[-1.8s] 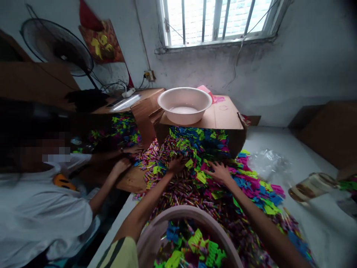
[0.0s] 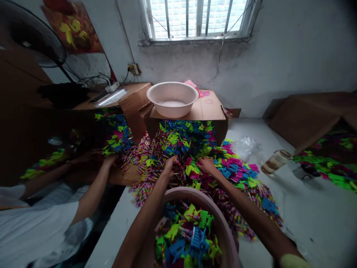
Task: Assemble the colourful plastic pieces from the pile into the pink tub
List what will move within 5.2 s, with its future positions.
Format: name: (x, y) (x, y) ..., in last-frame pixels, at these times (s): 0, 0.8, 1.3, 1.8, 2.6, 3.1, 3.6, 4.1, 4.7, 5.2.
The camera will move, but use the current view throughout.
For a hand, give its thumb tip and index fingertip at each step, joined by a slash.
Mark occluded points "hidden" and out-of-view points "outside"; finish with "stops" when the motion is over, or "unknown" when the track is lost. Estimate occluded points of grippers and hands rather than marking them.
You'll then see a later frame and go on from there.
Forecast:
pink plastic animal piece: hidden (200, 166) (201, 197) (212, 211) (217, 230) (207, 238) (196, 239) stops
green plastic animal piece: hidden hidden hidden hidden hidden hidden hidden (217, 199) (223, 221) (215, 232)
bunch of striped sticks: hidden (170, 157) (177, 154) (180, 168) (196, 238) (191, 232) (162, 231) (188, 218) (201, 229) (199, 235)
right hand: (198, 164)/(199, 160) (200, 167)/(198, 168) (209, 189)/(192, 192) (217, 205)/(214, 202) (220, 243)/(214, 237) (211, 241)/(205, 236) (210, 174)/(209, 173) (213, 211)/(211, 200) (217, 233)/(219, 224) (216, 245)/(216, 241)

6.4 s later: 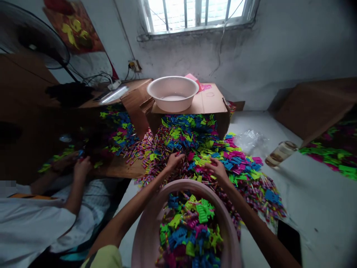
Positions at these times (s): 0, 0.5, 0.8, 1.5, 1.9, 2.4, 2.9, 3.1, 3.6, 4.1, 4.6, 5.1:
yellow plastic animal piece: (205, 163) (208, 173) (207, 177) (208, 203) (210, 214) (216, 215) (212, 229) (204, 215) (199, 194) stops
yellow plastic animal piece: hidden hidden hidden hidden hidden hidden hidden hidden hidden (198, 162) (213, 196) (212, 209)
bunch of striped sticks: hidden hidden (183, 165) (185, 208) (191, 218) (199, 221) (192, 230) (186, 217) (165, 235) (170, 227) (186, 203) (189, 213)
right hand: (204, 162)/(207, 162) (207, 178)/(211, 173) (207, 183)/(207, 178) (205, 205)/(206, 202) (208, 222)/(208, 218) (213, 224)/(210, 219) (208, 230)/(209, 228) (210, 210)/(206, 208) (204, 185)/(196, 180) (199, 176)/(197, 174) (211, 199)/(212, 196) (215, 204)/(206, 206)

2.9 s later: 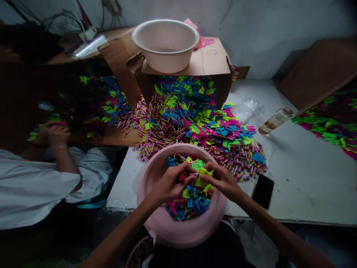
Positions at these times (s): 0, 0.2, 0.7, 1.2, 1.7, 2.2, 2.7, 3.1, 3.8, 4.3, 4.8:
yellow plastic animal piece: (203, 177) (197, 168) (192, 155) (192, 155) (192, 155) (192, 155) (192, 155) (192, 155) (192, 155) (192, 155) hidden
yellow plastic animal piece: hidden hidden hidden (192, 129) (206, 154) (204, 164) (196, 166) (194, 172) (192, 178) stops
bunch of striped sticks: (185, 177) (180, 169) (161, 185) (166, 178) (181, 158) (183, 165) (173, 171) (168, 182) (158, 175) (154, 180) (172, 164)
left hand: (196, 178)/(194, 177) (184, 166)/(180, 163) (163, 178)/(164, 173) (170, 167)/(170, 167) (190, 159)/(181, 163) (191, 166)/(191, 162) (183, 171)/(182, 167) (175, 186)/(176, 182) (164, 177)/(160, 164) (161, 177)/(161, 173) (172, 164)/(170, 163)
right hand: (199, 177)/(200, 176) (202, 163)/(199, 163) (197, 149)/(190, 145) (193, 141)/(191, 139) (204, 155)/(204, 154) (208, 157)/(198, 161) (191, 170)/(191, 164) (185, 183)/(184, 180) (195, 145)/(193, 146) (193, 133)/(194, 128) (202, 130)/(203, 131)

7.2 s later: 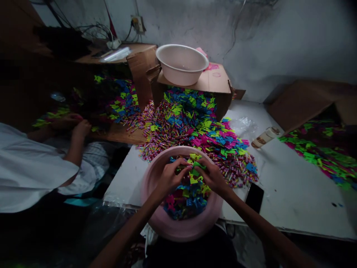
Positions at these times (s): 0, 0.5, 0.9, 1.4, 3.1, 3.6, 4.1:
bunch of striped sticks: hidden hidden hidden hidden (180, 133) (184, 125) (186, 129)
left hand: (191, 168)/(191, 168) (197, 167)/(196, 168) (176, 142)/(177, 135) (182, 142)/(182, 138) (184, 125)/(185, 128) (191, 125)/(188, 129) (193, 129)/(192, 130)
right hand: (196, 169)/(195, 167) (200, 167)/(198, 167) (207, 156)/(202, 154) (197, 142)/(195, 138) (201, 133)/(199, 137) stops

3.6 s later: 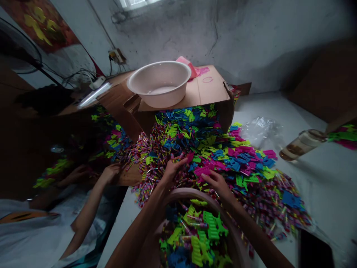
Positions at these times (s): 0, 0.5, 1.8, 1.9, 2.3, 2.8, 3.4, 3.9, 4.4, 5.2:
pink plastic animal piece: (203, 173) (202, 174) (216, 215) (214, 215) (216, 215) (212, 217) (208, 219) (208, 226) (205, 234) (192, 218)
bunch of striped sticks: (178, 160) (182, 165) (186, 219) (187, 224) (188, 226) (188, 227) (182, 221) (179, 237) (175, 243) (163, 233)
left hand: (187, 158)/(185, 162) (190, 164)/(190, 164) (200, 219)/(197, 219) (200, 219)/(196, 221) (199, 219)/(197, 221) (200, 225)/(202, 223) (196, 222)/(195, 215) (193, 235)/(195, 226) (190, 243)/(194, 240) (173, 236)/(172, 227)
right hand: (202, 174)/(200, 175) (203, 173)/(201, 175) (215, 232)/(215, 221) (214, 230)/(214, 219) (216, 228)/(215, 217) (214, 229)/(212, 222) (205, 228)/(204, 220) (206, 241)/(201, 231) (201, 244)/(197, 236) (217, 260)/(219, 253)

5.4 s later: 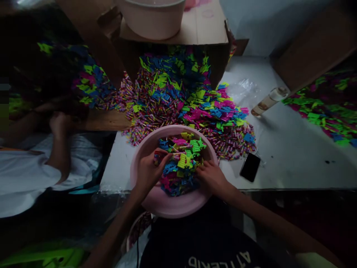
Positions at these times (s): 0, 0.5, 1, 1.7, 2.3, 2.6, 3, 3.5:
pink plastic animal piece: hidden hidden (195, 109) (200, 138) (205, 143) (205, 140) (202, 141) (204, 145)
bunch of striped sticks: (159, 156) (184, 165) (167, 147) (167, 143) (173, 145) (173, 141) (182, 146) (186, 146)
left hand: (171, 155)/(169, 157) (191, 166)/(193, 163) (178, 145)/(176, 147) (184, 140)/(185, 142) (188, 145)/(189, 142) (189, 141)/(190, 139) (189, 146)/(192, 142) (183, 151)/(192, 144)
right hand: (196, 177)/(198, 175) (193, 163)/(195, 162) (195, 102)/(195, 101) (197, 139)/(195, 140) (207, 138)/(197, 139) (204, 141)/(203, 134) (202, 145)/(200, 141) (201, 147)/(199, 144)

